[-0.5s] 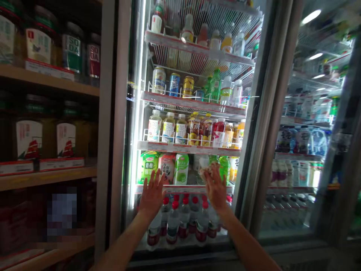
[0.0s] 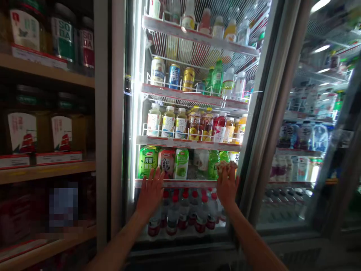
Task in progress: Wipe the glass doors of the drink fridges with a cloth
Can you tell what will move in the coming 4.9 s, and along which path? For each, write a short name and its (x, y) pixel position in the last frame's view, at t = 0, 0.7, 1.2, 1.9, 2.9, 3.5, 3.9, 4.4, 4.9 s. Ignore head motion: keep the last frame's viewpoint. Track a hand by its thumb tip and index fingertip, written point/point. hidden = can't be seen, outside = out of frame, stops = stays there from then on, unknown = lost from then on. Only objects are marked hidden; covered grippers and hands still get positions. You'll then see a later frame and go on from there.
crumpled beige cloth: (227, 168) (169, 176) (144, 160) (154, 188) (141, 144) (176, 186) (183, 185) (195, 185) (223, 161)
left hand: (161, 187)/(164, 173) (143, 199)/(150, 183) (128, 205)/(130, 185) (153, 184)/(153, 181) (125, 187)/(128, 170) (147, 184)/(150, 171) (159, 181)/(159, 168) (160, 178)/(157, 165) (148, 178)/(151, 161)
right hand: (217, 178)/(218, 166) (171, 182)/(161, 175) (146, 173)/(134, 167) (162, 182)/(158, 174) (144, 161)/(134, 150) (182, 184)/(172, 178) (189, 185)/(180, 178) (198, 185)/(191, 178) (224, 172)/(220, 161)

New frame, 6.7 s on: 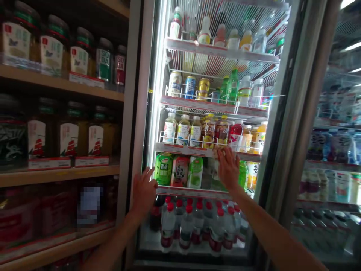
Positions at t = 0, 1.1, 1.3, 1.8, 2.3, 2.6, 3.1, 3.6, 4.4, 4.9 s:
crumpled beige cloth: (222, 152) (218, 145) (208, 158) (198, 169) (175, 181) (177, 169) (164, 183) (159, 178) (200, 188) (228, 196)
left hand: (152, 185)/(156, 187) (156, 178)/(158, 185) (157, 180)/(159, 186) (154, 181)/(157, 187) (144, 186)/(148, 191) (142, 188)/(146, 193) (137, 184)/(144, 183) (138, 191)/(147, 181) (159, 193)/(154, 177) (164, 195)/(156, 179)
right hand: (220, 167)/(217, 154) (215, 155)/(212, 142) (208, 168)/(202, 157) (201, 174)/(194, 162) (180, 181)/(168, 176) (180, 176)/(169, 170) (169, 186)/(158, 178) (163, 195)/(152, 187) (202, 198)/(195, 190) (232, 198)/(224, 188)

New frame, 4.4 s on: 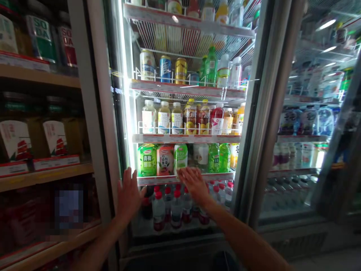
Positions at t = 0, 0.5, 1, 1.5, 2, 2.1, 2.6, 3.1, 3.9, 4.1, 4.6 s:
crumpled beige cloth: (184, 175) (211, 177) (244, 161) (180, 203) (127, 157) (129, 150) (140, 143) (153, 159) (130, 169) (162, 192) (150, 172)
left hand: (143, 185)/(135, 170) (148, 186)/(138, 172) (154, 189)/(143, 176) (179, 196)/(174, 192) (132, 155)/(121, 144) (138, 157)/(129, 145) (145, 154)/(145, 143) (153, 162)/(154, 159) (137, 180)/(141, 170) (152, 192)/(160, 184) (148, 180)/(155, 171)
right hand: (186, 183)/(179, 177) (215, 179)/(207, 171) (241, 176)/(242, 164) (185, 198)/(184, 190) (190, 171)/(186, 163) (198, 165)/(195, 157) (198, 177)/(191, 168) (197, 179)/(191, 167) (198, 181)/(193, 168) stops

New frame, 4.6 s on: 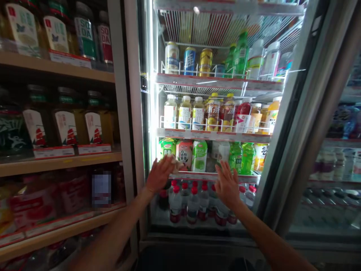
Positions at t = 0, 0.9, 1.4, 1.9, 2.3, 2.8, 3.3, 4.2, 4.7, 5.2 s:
crumpled beige cloth: (171, 163) (173, 147) (198, 163) (204, 154) (210, 161) (213, 157) (210, 164) (264, 188) (251, 186) (246, 166)
left hand: (169, 171)/(176, 163) (178, 166)/(184, 157) (189, 163)/(198, 159) (200, 161)/(210, 156) (204, 170)/(213, 166) (208, 170)/(219, 165) (202, 172)/(205, 159) (189, 192)/(190, 178) (176, 197)/(179, 183) (166, 187)/(164, 171)
right hand: (219, 178)/(216, 164) (226, 180)/(225, 165) (226, 181)/(225, 166) (227, 182)/(224, 166) (234, 182)/(234, 167) (240, 189)/(240, 173) (205, 176)/(203, 163) (249, 190)/(254, 178) (238, 192)/(240, 179) (232, 176)/(235, 164)

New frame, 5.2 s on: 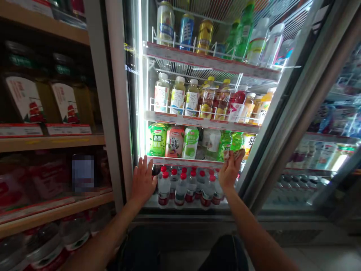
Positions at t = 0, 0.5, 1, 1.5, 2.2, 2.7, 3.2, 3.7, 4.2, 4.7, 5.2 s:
crumpled beige cloth: (233, 155) (237, 158) (222, 158) (214, 156) (251, 154) (249, 149) (222, 145) (197, 151) (177, 152) (173, 126) (162, 129)
left hand: (154, 175)/(151, 158) (154, 176)/(152, 160) (155, 176)/(152, 159) (157, 174)/(156, 159) (167, 165)/(169, 149) (168, 165)/(169, 150) (168, 165)/(168, 151) (166, 167)/(168, 152) (151, 165)/(150, 148) (144, 161)/(141, 145) (142, 152)/(137, 134)
right hand: (219, 164)/(223, 153) (226, 164)/(231, 153) (217, 167)/(219, 156) (213, 164)/(214, 153) (243, 157)/(249, 145) (238, 155)/(246, 143) (218, 155)/(221, 142) (199, 161)/(194, 151) (180, 156)/(172, 149) (172, 146)/(165, 137) (162, 144)/(154, 136)

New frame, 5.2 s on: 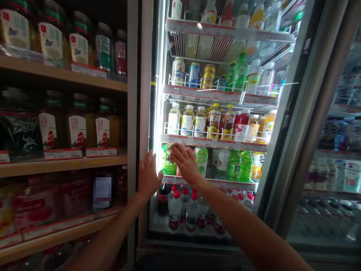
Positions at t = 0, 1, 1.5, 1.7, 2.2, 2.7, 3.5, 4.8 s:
crumpled beige cloth: (176, 150) (211, 145) (217, 154) (220, 162) (247, 149) (272, 160) (238, 143) (199, 123)
left hand: (158, 170)/(155, 154) (183, 167)/(179, 151) (186, 168)/(179, 151) (186, 168)/(179, 151) (186, 169)/(180, 153) (186, 170)/(180, 153) (180, 155)/(174, 142) (166, 147)/(161, 133)
right hand: (176, 163)/(169, 156) (208, 160)/(203, 150) (217, 166)/(211, 156) (221, 169)/(215, 160) (243, 163)/(240, 152) (266, 169)/(268, 157) (241, 153)/(240, 141) (201, 130)/(195, 121)

